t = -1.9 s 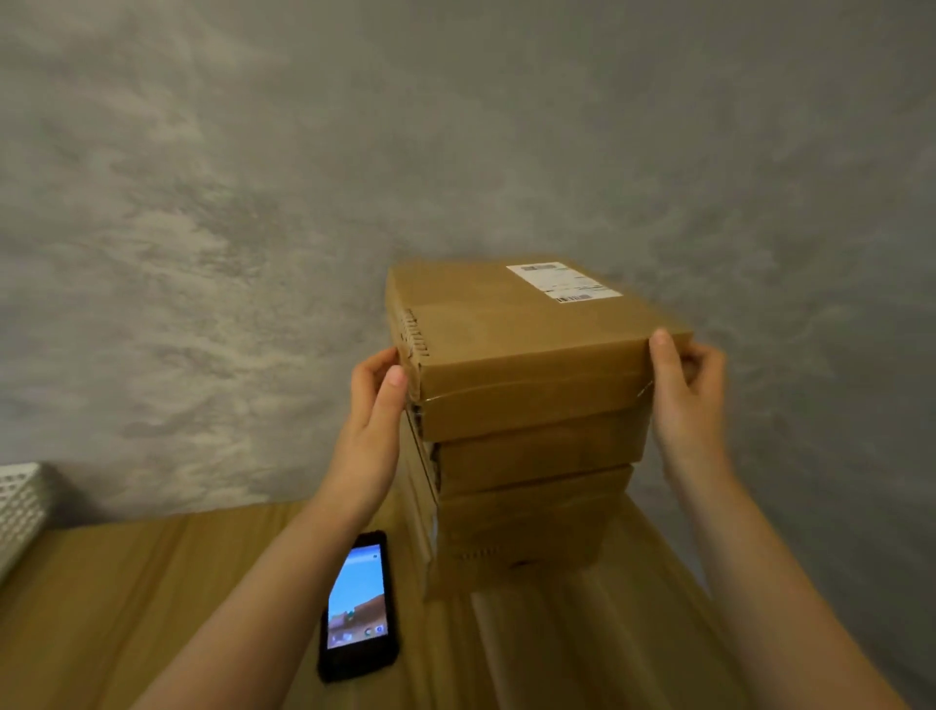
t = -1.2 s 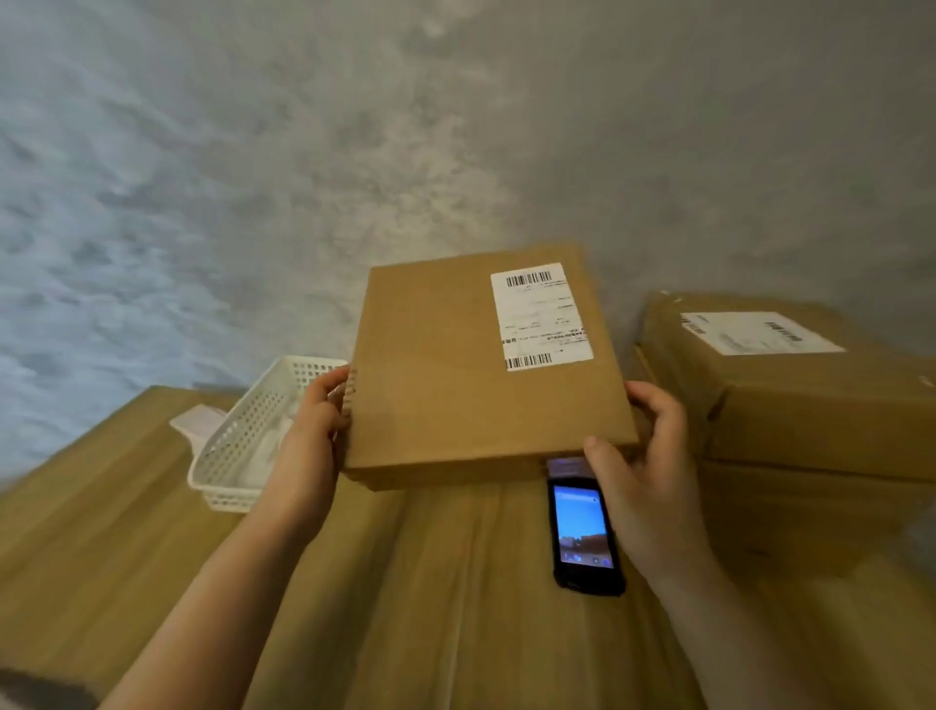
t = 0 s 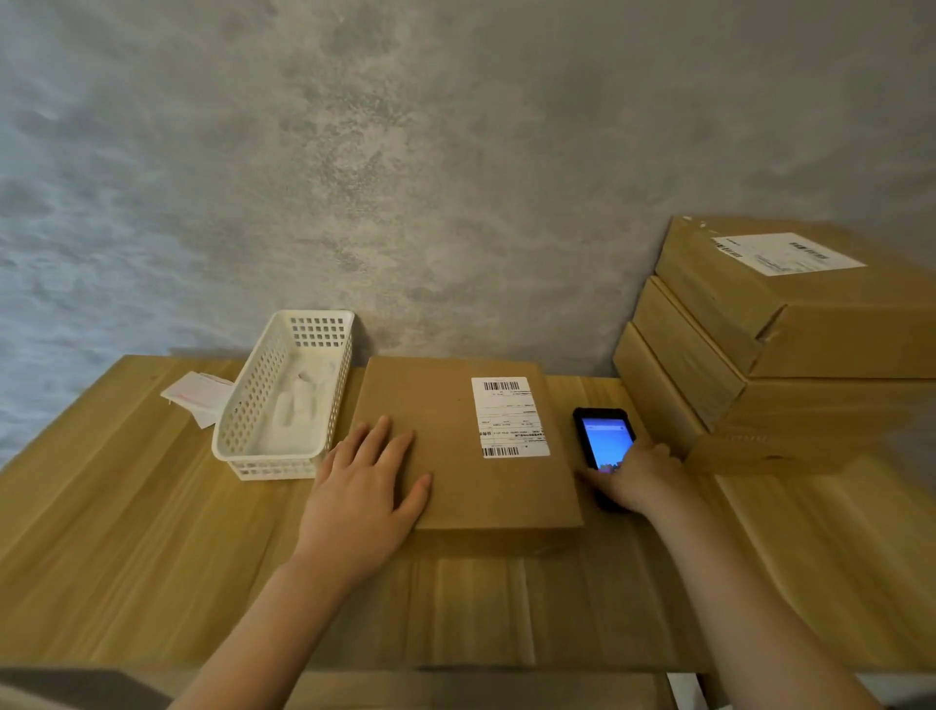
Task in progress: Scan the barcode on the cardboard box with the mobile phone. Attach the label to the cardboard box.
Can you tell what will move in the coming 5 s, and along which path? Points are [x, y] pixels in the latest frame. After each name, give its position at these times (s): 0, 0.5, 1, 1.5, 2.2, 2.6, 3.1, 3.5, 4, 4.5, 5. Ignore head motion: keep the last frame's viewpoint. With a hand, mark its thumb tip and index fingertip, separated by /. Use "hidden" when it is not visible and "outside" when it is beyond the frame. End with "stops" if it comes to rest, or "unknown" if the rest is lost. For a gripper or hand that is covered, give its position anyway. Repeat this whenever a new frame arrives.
black mobile phone: [610, 454] [626, 424] [597, 438] [595, 440] [613, 441] [607, 455] [613, 447] stops
white adhesive label with red print: [199, 391] [199, 391] [199, 391] [199, 391] [199, 391] [199, 391] [199, 391] [199, 391] [211, 390] [180, 354] [260, 360]
left hand: [430, 471]/[411, 422] [428, 473]/[409, 426] [428, 473]/[407, 428] [426, 475]/[406, 431] [425, 472]/[407, 428] [428, 473]/[409, 428] [371, 438]/[372, 414] [171, 404]/[173, 389] [175, 379]/[166, 381] [144, 349]/[151, 364] [217, 359]/[227, 361]
right hand: [577, 469]/[638, 443] [593, 455]/[633, 437] [561, 458]/[602, 449] [560, 460]/[601, 453] [585, 455]/[634, 445] [573, 458]/[635, 448] [473, 403]/[493, 369] [286, 385]/[305, 358] [265, 396]/[286, 384] [259, 385]/[269, 373] [299, 393]/[291, 389]

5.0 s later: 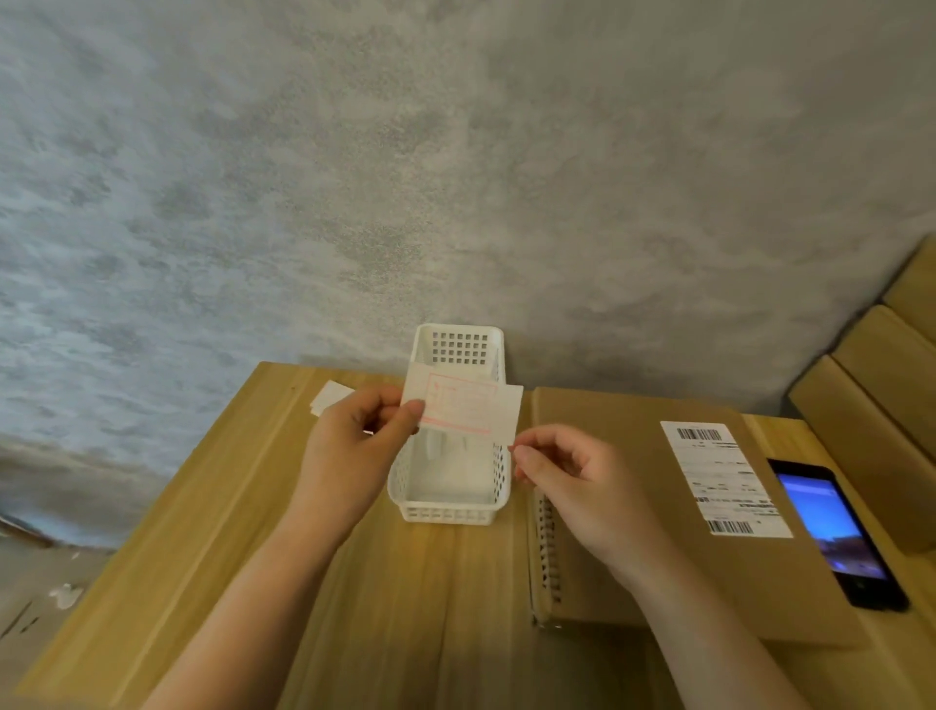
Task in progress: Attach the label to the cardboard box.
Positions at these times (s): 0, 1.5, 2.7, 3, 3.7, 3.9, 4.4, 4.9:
white adhesive label with red print: [462, 404] [556, 461] [493, 473] [408, 430] [286, 416] [314, 422] [350, 429] [405, 427]
translucent label backing paper: hidden hidden [508, 454] [474, 444] [428, 416] [432, 409] [433, 411] hidden
left hand: [418, 402]/[430, 405] [544, 489]/[547, 478] [471, 482]/[480, 488] [365, 439]/[368, 445] [269, 432]/[268, 437] [287, 437]/[285, 443] [326, 443]/[324, 448] [399, 458]/[400, 460]
right hand: [516, 451]/[504, 445] [545, 488]/[541, 504] [495, 489]/[490, 496] [512, 459]/[508, 476] [440, 419]/[451, 420] [433, 412]/[443, 400] [439, 416]/[457, 424] [417, 406]/[422, 438]

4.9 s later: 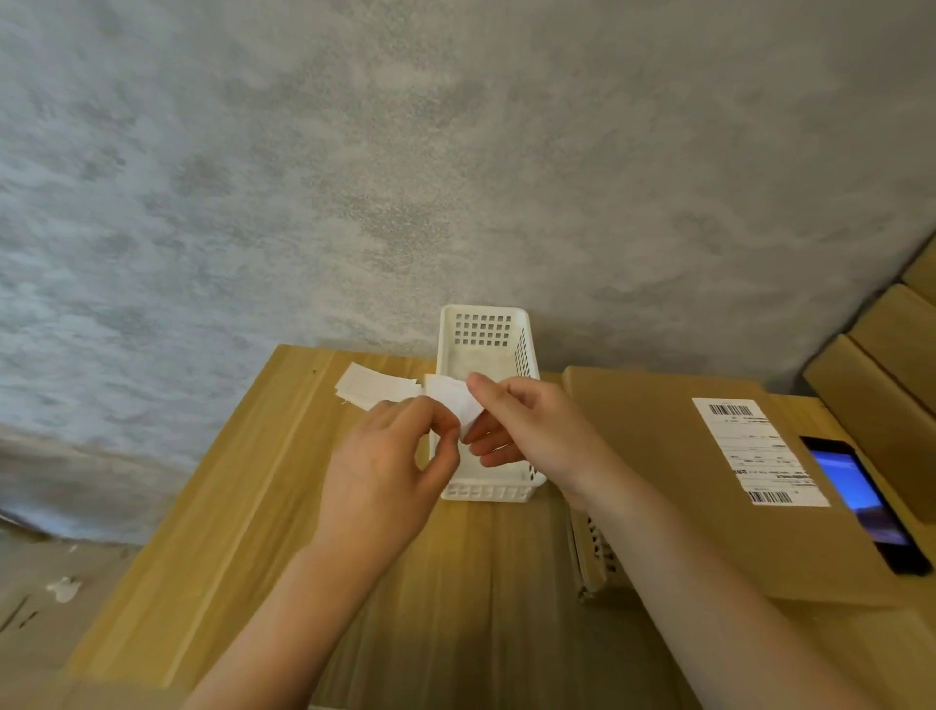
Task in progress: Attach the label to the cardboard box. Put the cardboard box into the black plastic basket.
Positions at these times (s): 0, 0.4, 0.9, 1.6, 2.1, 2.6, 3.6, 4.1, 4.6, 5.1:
flat cardboard box with shipping label: [705, 480] [705, 480] [705, 480] [705, 480] [705, 480] [705, 480] [701, 458] outside outside outside
white adhesive label with red print: [455, 401] [558, 425] [677, 498] [695, 516] [689, 516] [692, 517] [636, 522] outside outside outside
left hand: [452, 431]/[452, 434] [517, 424]/[503, 399] [622, 462]/[614, 463] [644, 484]/[641, 481] [649, 526]/[668, 500] [634, 513]/[612, 452] [611, 565]/[559, 453] outside outside outside
right hand: [469, 379]/[468, 412] [581, 421]/[574, 433] [701, 483]/[692, 472] [708, 493]/[731, 467] [747, 541]/[691, 509] [818, 522]/[823, 467] [850, 511]/[863, 418] outside outside outside

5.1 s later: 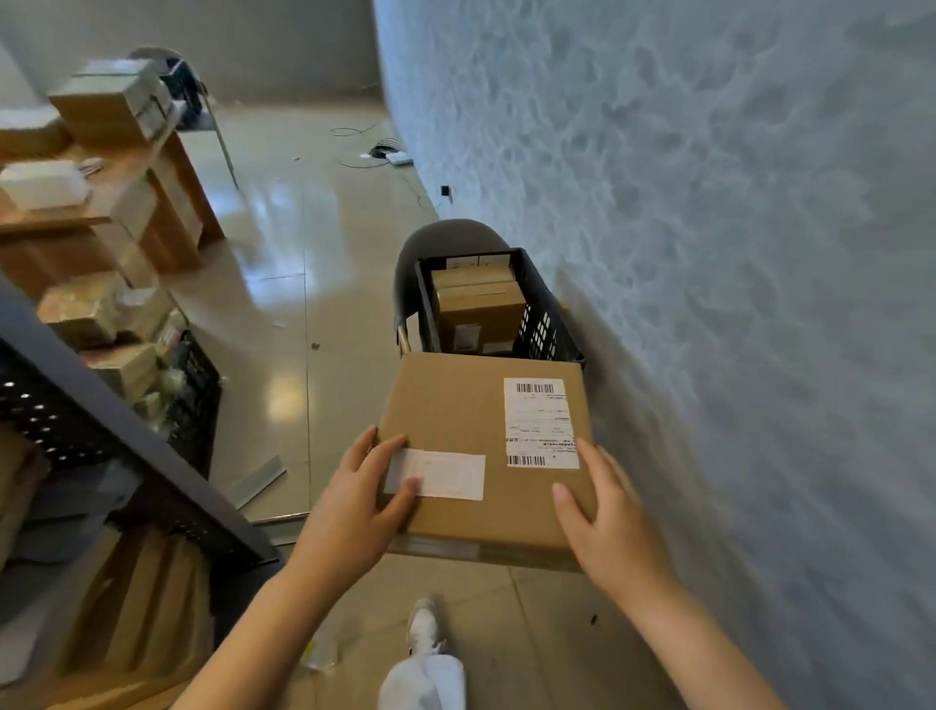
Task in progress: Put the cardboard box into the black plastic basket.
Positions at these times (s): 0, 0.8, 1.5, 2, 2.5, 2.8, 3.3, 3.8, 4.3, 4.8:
flat cardboard box with shipping label: [487, 454] [504, 304] [502, 324] [494, 338] [487, 333] stops
white adhesive label with red print: [436, 474] [484, 302] [488, 309] hidden hidden hidden hidden hidden hidden [551, 299]
left hand: [420, 478]/[404, 431] [461, 292]/[440, 270] [460, 276]/[454, 299] [464, 315]/[444, 317] [468, 309]/[438, 311] [471, 312]/[441, 312] [478, 320]/[472, 306] [488, 305]/[479, 290] [541, 300]/[551, 286] [702, 442]/[742, 437]
right hand: [560, 479]/[579, 429] [547, 299]/[570, 263] [541, 279]/[547, 310] [526, 308]/[539, 320] [520, 307]/[532, 316] [521, 309]/[533, 317] [518, 308]/[520, 294] [532, 300]/[536, 284] [588, 315]/[606, 301] [749, 537]/[816, 544]

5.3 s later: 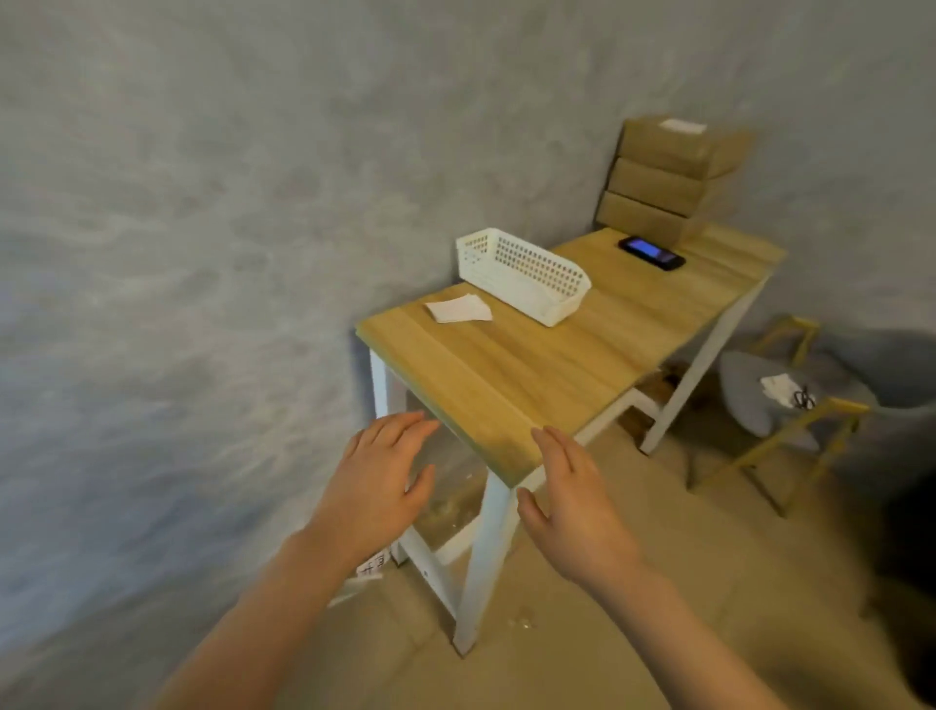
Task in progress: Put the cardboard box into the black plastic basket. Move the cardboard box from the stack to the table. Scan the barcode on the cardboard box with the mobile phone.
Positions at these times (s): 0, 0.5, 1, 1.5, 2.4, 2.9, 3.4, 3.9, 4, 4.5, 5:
cardboard box with shipping label and white scuffs: [680, 146] [680, 146] [680, 146] [680, 146] [696, 146] [687, 142] [633, 227] [629, 252] [625, 255] [603, 267] [604, 264]
left hand: [429, 464]/[434, 428] [650, 320]/[642, 302] [716, 263]/[709, 247] [715, 214]/[703, 196] [726, 161]/[709, 129] [727, 155]/[697, 142] [646, 217]/[630, 204] [614, 220]/[599, 218] [600, 229]/[582, 227] [595, 231]/[554, 236] [591, 231]/[553, 231]
right hand: [520, 482]/[537, 419] [785, 335]/[799, 303] [812, 280]/[817, 261] [775, 226]/[776, 209] [750, 144]/[747, 122] [753, 134]/[740, 125] [680, 197]/[663, 195] [682, 234]/[668, 230] [681, 241]/[669, 234] [670, 249]/[669, 239] [667, 255]/[670, 244]

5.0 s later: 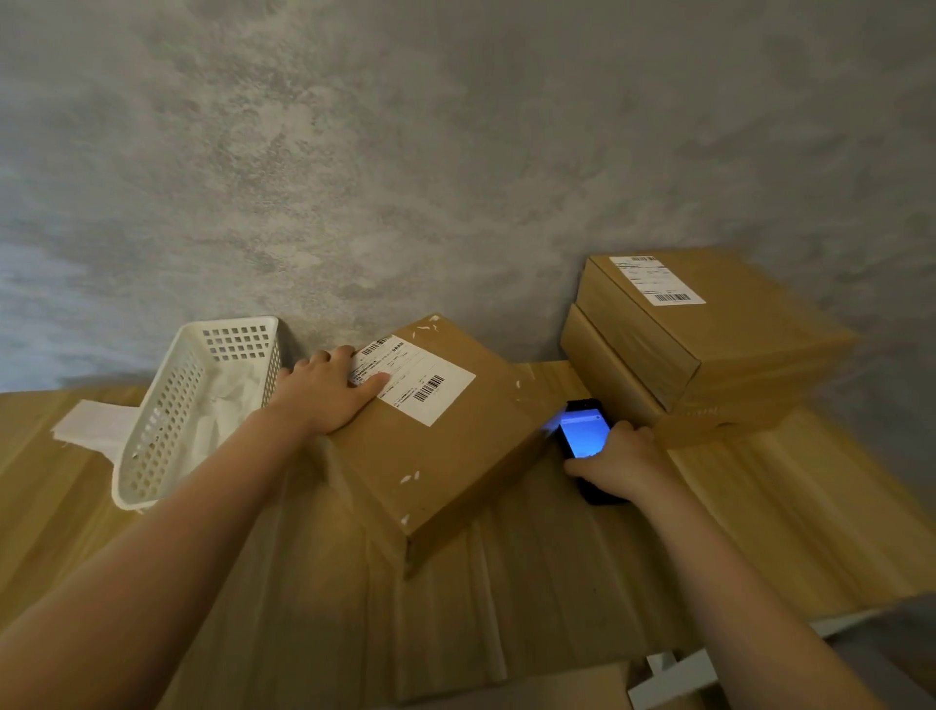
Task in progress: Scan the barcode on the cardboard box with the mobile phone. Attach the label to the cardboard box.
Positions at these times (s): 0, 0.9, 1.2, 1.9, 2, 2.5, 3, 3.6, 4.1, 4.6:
cardboard box with shipping label and white scuffs: [436, 432] [440, 452] [423, 443] stops
black mobile phone: [591, 447] [548, 439] [535, 461] [541, 461] [563, 443] [560, 436] stops
white adhesive label with red print: [97, 426] [97, 426] [97, 426] [97, 426] [97, 426] [97, 426] [97, 426] [97, 426] [113, 420] [65, 381]
left hand: [385, 374]/[351, 350] [398, 415]/[373, 378] [384, 431]/[359, 378] [379, 433]/[354, 378] [376, 433]/[353, 379] [403, 451]/[391, 410] [353, 442]/[351, 406] [43, 427]/[44, 414] [65, 414]/[56, 419] [20, 385]/[19, 399]
right hand: [565, 463]/[609, 441] [518, 469]/[554, 444] [499, 480]/[550, 470] [511, 475]/[556, 469] [530, 459]/[572, 450] [531, 451]/[582, 426] [510, 397]/[539, 364] [168, 419]/[196, 374] [151, 453]/[180, 427] [154, 429]/[161, 402]

